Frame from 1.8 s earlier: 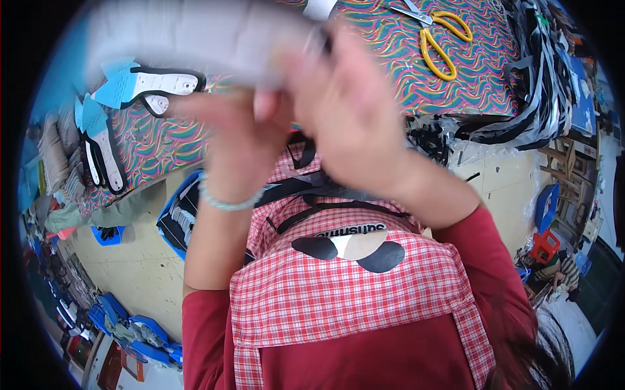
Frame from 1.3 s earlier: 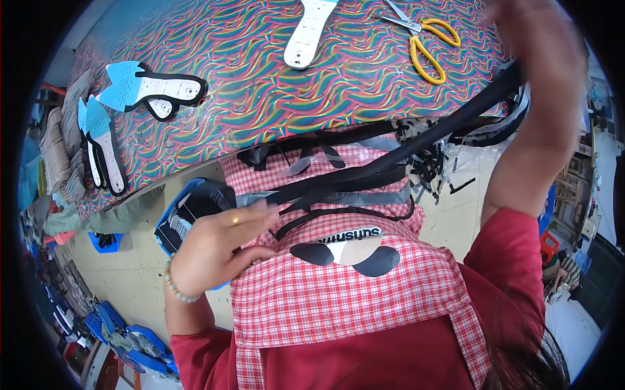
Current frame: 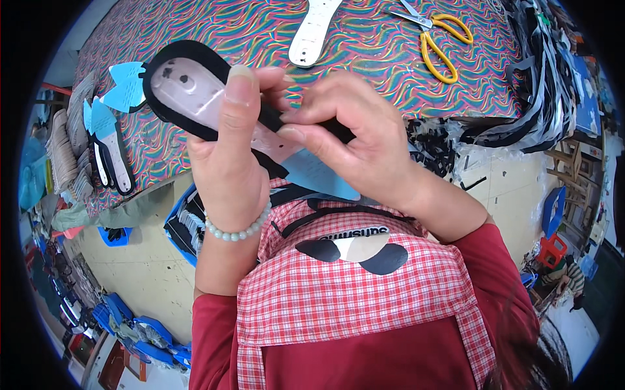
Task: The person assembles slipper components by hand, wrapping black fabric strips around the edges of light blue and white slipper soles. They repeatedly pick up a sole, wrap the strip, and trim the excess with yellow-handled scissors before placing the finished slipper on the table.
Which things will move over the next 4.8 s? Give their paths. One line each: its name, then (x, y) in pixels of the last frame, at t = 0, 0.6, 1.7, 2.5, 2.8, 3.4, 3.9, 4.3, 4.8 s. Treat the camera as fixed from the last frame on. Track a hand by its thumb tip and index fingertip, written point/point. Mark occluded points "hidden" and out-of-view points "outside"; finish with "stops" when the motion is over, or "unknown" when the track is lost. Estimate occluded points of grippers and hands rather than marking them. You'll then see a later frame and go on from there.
light blue and white slipper sole: (256, 132) (249, 130) (245, 95) (224, 100) (261, 98) (250, 77) (247, 176) (141, 89) (144, 92)
light blue and white slipper sole: (317, 21) (317, 21) (317, 21) (317, 21) (317, 21) (317, 21) (317, 21) (317, 21) (373, 40)
yellow-handled scissors: (433, 32) (433, 32) (434, 31) (375, 152) (361, 140) (447, 29) stops
black fabric strip: (327, 125) (312, 126) (332, 88) (313, 94) (317, 79) (322, 80) (322, 80) (322, 86) (382, 99)
left hand: (242, 84)/(272, 78) (247, 105)/(286, 94) (238, 65)/(273, 47) (226, 74)/(258, 51) (259, 69)/(297, 54) (297, 87)/(303, 59) (104, 151)/(202, 47) (188, 91)/(185, 60) (376, 1)/outside
right hand: (293, 137)/(301, 120) (332, 122)/(323, 121) (444, 43)/(448, 16) (367, 196)/(363, 117) (342, 175)/(346, 96) (325, 99)/(336, 100) (282, 214)/(282, 235) (297, 45)/(284, 34) (359, 69)/(363, 62)

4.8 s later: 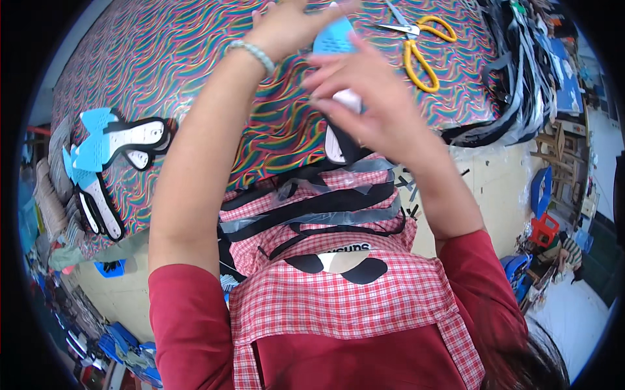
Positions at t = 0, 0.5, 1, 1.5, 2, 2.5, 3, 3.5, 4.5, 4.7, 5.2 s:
light blue and white slipper sole: (338, 63) (282, 95) (157, 267) (181, 275) (126, 291) (171, 201) (124, 310) (176, 152) (131, 227) (163, 200) (215, 218)
black fabric strip: (347, 141) (410, 273) (292, 184) (252, 289) (219, 241) (250, 182) (173, 192) (244, 131) (215, 182) (234, 153) (234, 178)
left hand: (340, 18)/outside (251, 20)/outside (146, 150)/(185, 91) (169, 245)/(191, 212) (152, 205)/(146, 156) (203, 169)/(189, 146) (102, 203)/(140, 110) (200, 103)/(226, 82) (106, 180)/(126, 179) (168, 167)/(199, 142) (244, 222)/(239, 188)
right hand: (322, 107)/(325, 101) (509, 233)/(506, 233) (216, 96)/(213, 80) unknown

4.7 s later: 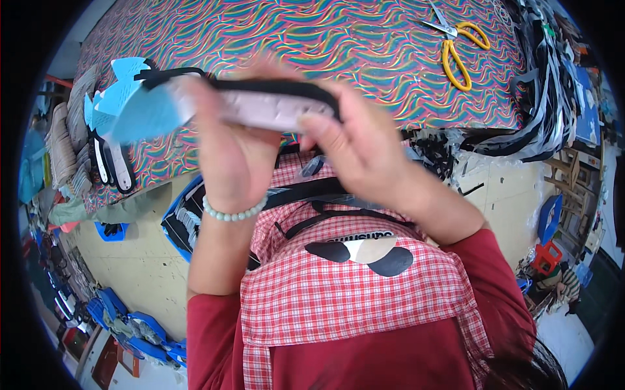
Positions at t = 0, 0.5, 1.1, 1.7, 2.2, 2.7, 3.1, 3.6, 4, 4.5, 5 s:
light blue and white slipper sole: (215, 105) (260, 147) (252, 123) (231, 143) (203, 147) (217, 117) (238, 96) (255, 112) (276, 93) (283, 83) (249, 105)
yellow-handled scissors: (454, 40) (454, 40) (454, 40) (454, 40) (454, 40) (459, 44) (460, 68) (367, 152) (396, 129) (457, 74) (454, 75)
black fabric strip: (293, 89) (322, 75) (283, 111) (359, 125) (303, 83) (288, 54) (303, 47) (314, 66) (313, 56) (328, 60) (430, 205)
left hand: (215, 95)/(251, 81) (291, 155)/(291, 123) (232, 82)/(269, 60) (320, 91)/(331, 91) (303, 120)/(314, 85) (227, 107)/(248, 93) (240, 88)/(265, 75) (258, 88)/(293, 75) (274, 76)/(315, 68) (281, 74)/(317, 66) (282, 112)/(296, 89)
right hand: (302, 126)/(310, 85) (357, 90)/(325, 16) (303, 133)/(310, 117) (366, 97)/(357, 99) (360, 109)/(349, 88) (452, 46)/(462, 26) (462, 82)/(470, 60) (348, 190)/(357, 112) (379, 161)/(391, 94) (451, 93)/(473, 44) (449, 180)/(445, 163)

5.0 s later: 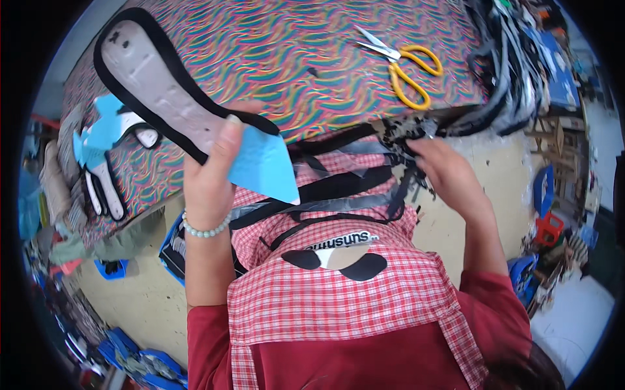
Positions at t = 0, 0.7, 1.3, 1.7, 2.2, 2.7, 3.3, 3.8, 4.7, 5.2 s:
light blue and white slipper sole: (200, 122) (257, 136) (274, 120) (274, 156) (254, 142) (270, 154) (128, 118) (115, 145) stops
stack of blue and white soles: hidden hidden hidden hidden hidden outside outside outside (317, 0) (293, 26)
stack of blue and white soles: hidden hidden hidden hidden hidden outside outside outside outside (244, 35)
left hand: (232, 124)/(246, 104) (231, 116)/(250, 101) (236, 84)/(280, 51) (210, 77)/(230, 87) (157, 108)/(257, 77) (183, 82)/(283, 95) (177, 123)/(172, 96) (169, 96)/(162, 74) (200, 19)/outside (258, 99)/(245, 70)
right hand: (416, 162)/(409, 147) (304, 101)/(288, 86) (280, 104)/(264, 128) (269, 92)/(267, 107) (264, 113)/(275, 102) (277, 108)/(288, 87) (438, 136)/(439, 120) outside outside (285, 65)/(292, 28)

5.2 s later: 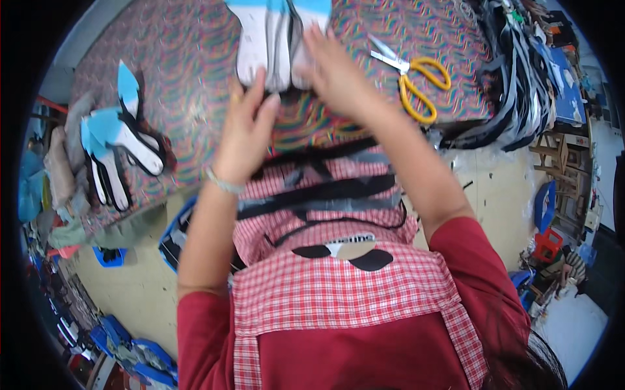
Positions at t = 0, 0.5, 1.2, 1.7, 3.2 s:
stack of blue and white soles: (264, 39) (259, 78) stops
long black fabric strip: (317, 190) (268, 210) (229, 261) (221, 240) (222, 161)
left hand: (272, 103)/(261, 72) (233, 225)/(227, 213) (186, 246)/(194, 228) (165, 236)/(181, 230) (222, 186)/(213, 169)
right hand: (300, 71)/(310, 35) (302, 201)/(300, 194) (259, 274)/(257, 262) (260, 221)/(248, 211) (227, 176)/(230, 169)

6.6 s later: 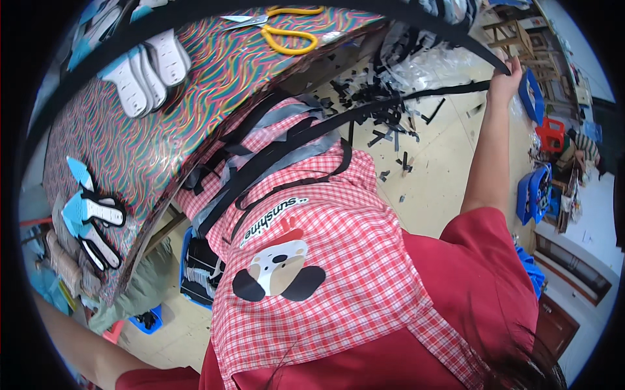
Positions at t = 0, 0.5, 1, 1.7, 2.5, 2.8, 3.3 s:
light blue and white slipper sole: (122, 80) (122, 80) (122, 80) (122, 80) (117, 79) (76, 145) (127, 165)
long black fabric strip: (430, 93) (350, 183) (283, 202) (163, 57) (230, 122) (211, 114) (140, 144)
right hand: (494, 54)/(506, 56) (445, 88)/(463, 72) (492, 120)/(492, 122) (136, 58)/(124, 85) (167, 107)/(153, 106) (158, 94)/(146, 95) (128, 135)/(124, 134)

